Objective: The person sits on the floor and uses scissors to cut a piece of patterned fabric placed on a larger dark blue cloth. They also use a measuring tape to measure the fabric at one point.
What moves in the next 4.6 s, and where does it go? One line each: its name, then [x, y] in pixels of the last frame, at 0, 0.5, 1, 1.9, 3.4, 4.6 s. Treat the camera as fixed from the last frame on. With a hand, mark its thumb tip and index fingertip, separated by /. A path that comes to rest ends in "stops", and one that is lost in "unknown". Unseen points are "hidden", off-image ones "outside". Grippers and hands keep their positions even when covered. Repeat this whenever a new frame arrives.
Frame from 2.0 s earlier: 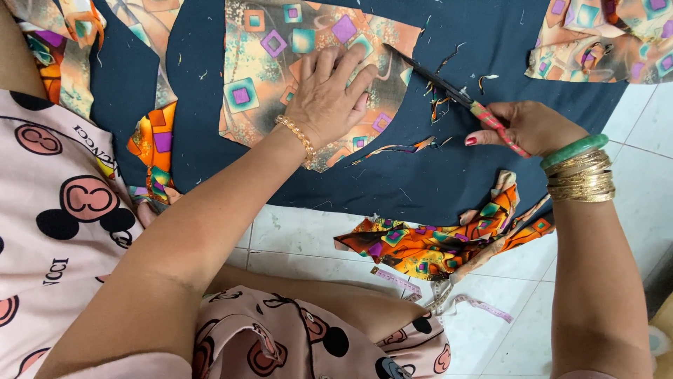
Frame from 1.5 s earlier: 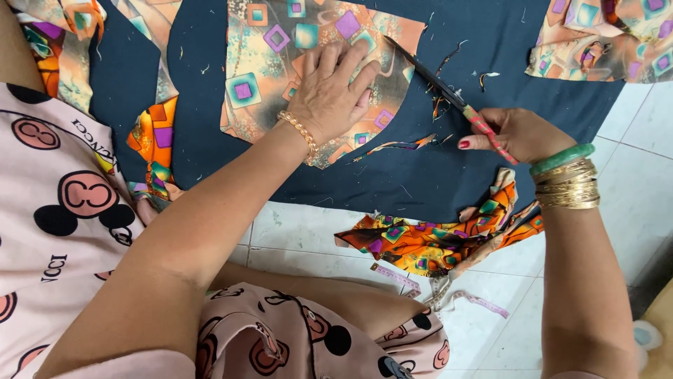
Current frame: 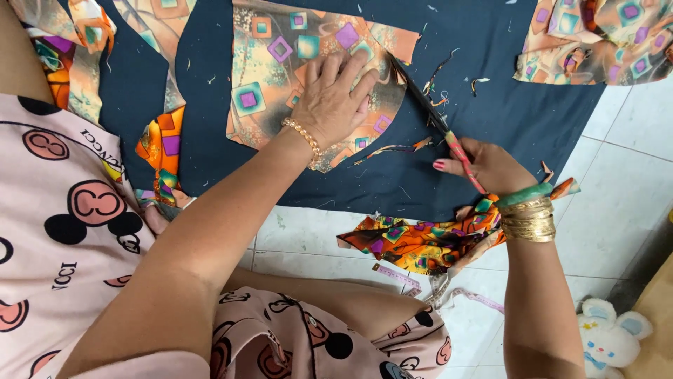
red-handled scissors: [439, 123] [419, 104] [402, 99] [476, 120] [418, 247] [400, 214]
left hand: [362, 95]/[371, 72] [363, 94]/[371, 69] [361, 93]/[370, 68] [362, 89]/[371, 67] [325, 153]/[345, 153] [320, 159]/[340, 158]
right hand: [439, 166]/[456, 168] [408, 147]/[442, 146] [388, 143]/[421, 147] [447, 150]/[464, 168] [428, 278]/[433, 275] [413, 236]/[421, 240]

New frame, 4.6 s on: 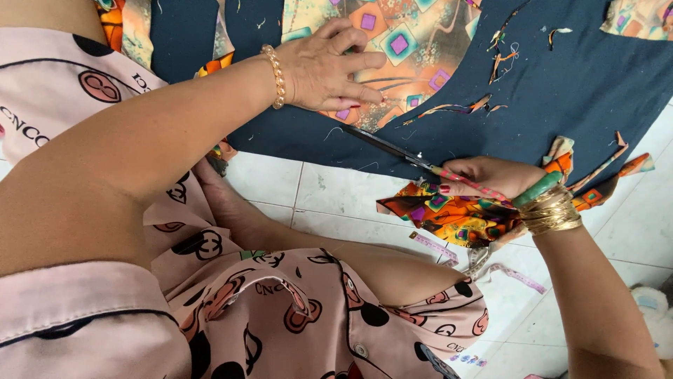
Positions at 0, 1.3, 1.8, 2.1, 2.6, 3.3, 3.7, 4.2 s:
red-handled scissors: [431, 168] [433, 158] [438, 171] [484, 170] [465, 128] [496, 121] stops
left hand: [353, 98]/[374, 97] [349, 98]/[371, 98] [352, 93]/[374, 93] [354, 90]/[380, 88] [373, 101]/[393, 100] [330, 109]/[347, 84] [319, 92]/[343, 59] [321, 87]/[343, 55]
right hand: [444, 189]/[452, 195] [450, 189]/[476, 182] [459, 209]/[465, 178] [466, 206]/[483, 204] [442, 169]/[457, 162] [475, 1]/outside [360, 3]/outside [339, 2]/outside

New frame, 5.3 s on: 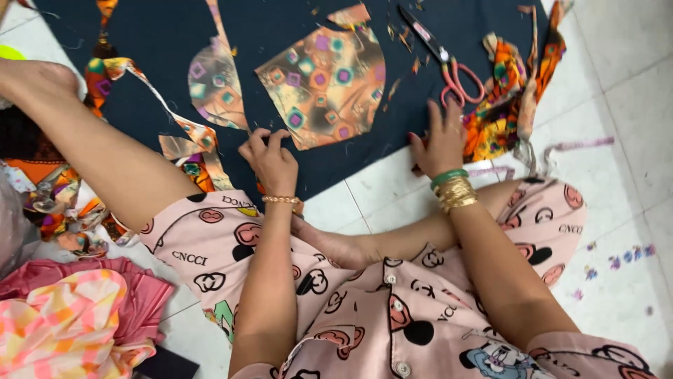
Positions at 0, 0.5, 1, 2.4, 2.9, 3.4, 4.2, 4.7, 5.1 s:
pink and white measuring tape: [536, 163] [536, 163] [531, 166] [319, 200] [295, 185] [300, 191] stops
left hand: [277, 151]/[286, 137] [278, 151]/[283, 136] [265, 162]/[269, 139] [298, 172]/[315, 176] [291, 165]/[303, 166] [290, 163]/[304, 170] [288, 162]/[299, 168] stops
right hand: [411, 136]/[429, 100] [409, 148]/[434, 121] [556, 137]/[547, 124] [230, 77]/[227, 75] [217, 65]/[206, 46] [224, 57]/[225, 57] [225, 56]/[221, 54] [295, 143]/[270, 135] [275, 130]/[257, 128]

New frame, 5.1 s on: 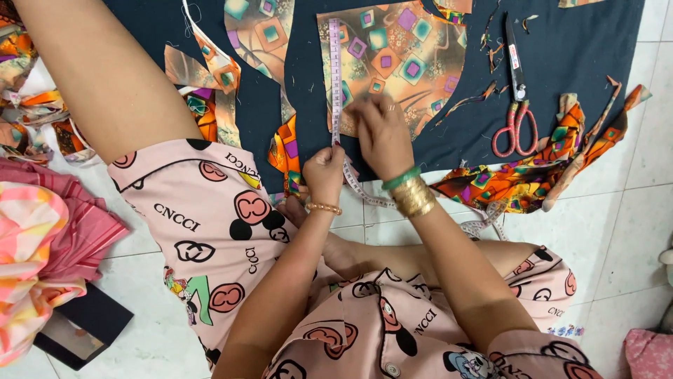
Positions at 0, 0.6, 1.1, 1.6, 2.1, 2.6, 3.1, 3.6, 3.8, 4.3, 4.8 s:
pink and white measuring tape: [353, 185] [355, 181] [353, 177] [354, 177] [356, 178] [355, 177] [355, 178] [354, 179] [355, 179] [356, 179] [366, 192]
right hand: [364, 118]/[349, 109] [344, 25]/[346, 26] [336, 28]/[335, 24] [326, 24]/[330, 19] [330, 22]/[334, 19] [330, 20]/[333, 20] [335, 23]/[338, 22] [329, 28]/[332, 27] [331, 29]/[333, 27] [332, 29]/[333, 25] [349, 57]/[355, 35]

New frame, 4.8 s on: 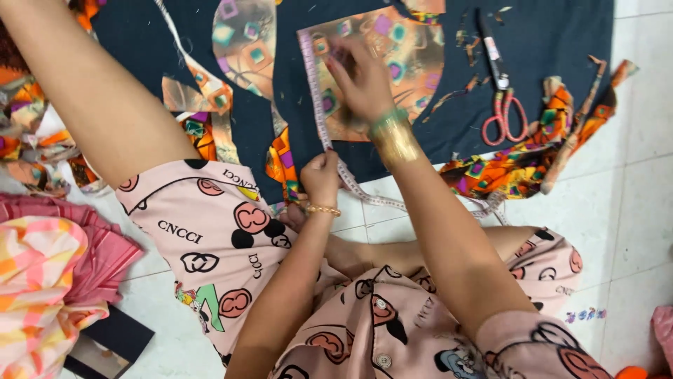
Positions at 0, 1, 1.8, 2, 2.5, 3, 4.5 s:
red-handled scissors: [500, 79] [500, 79] [500, 79] [500, 79] [500, 79] [500, 79] [365, 197]
pink and white measuring tape: [360, 194] [452, 243] [422, 217] stops
left hand: [331, 153]/[340, 164] [395, 230]/[392, 228] [391, 193]/[383, 194] [388, 192]/[382, 192] [383, 186]/[380, 186] [382, 187]/[379, 187] [309, 112]/[303, 114]
right hand: [328, 63]/[331, 41] [424, 240]/[425, 239] [415, 45]/[419, 28] [412, 36]/[421, 23] [364, 38]/outside [378, 36]/outside [366, 217]/[367, 232]

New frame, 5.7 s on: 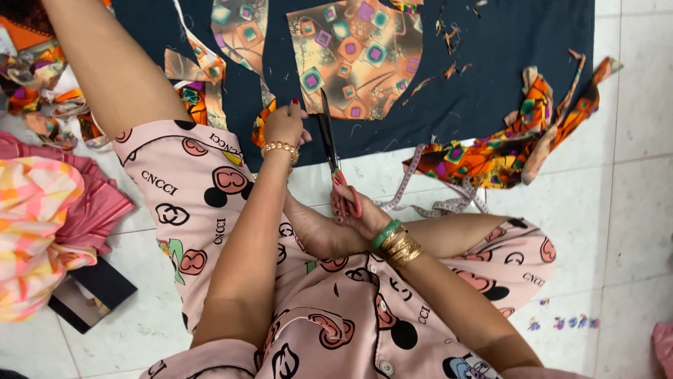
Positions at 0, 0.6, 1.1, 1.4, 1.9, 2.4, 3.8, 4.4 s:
red-handled scissors: [334, 166] [334, 179] [509, 78] [515, 55] [538, 12] stops
peach patterned fabric panel: [355, 59] [355, 59] [355, 59] [355, 59] [362, 55] [364, 52] outside [373, 81]
left hand: [295, 108]/[307, 121] [263, 87]/[266, 93] [271, 88]/[270, 92] [277, 89]/[274, 91] [298, 16]/[295, 1] [366, 2]/outside outside [319, 83]/[316, 86]
right hand: [335, 178]/[335, 199] [343, 187]/[343, 213] [488, 122]/[494, 104] [500, 105]/[519, 87] outside outside outside [331, 138]/[331, 136]

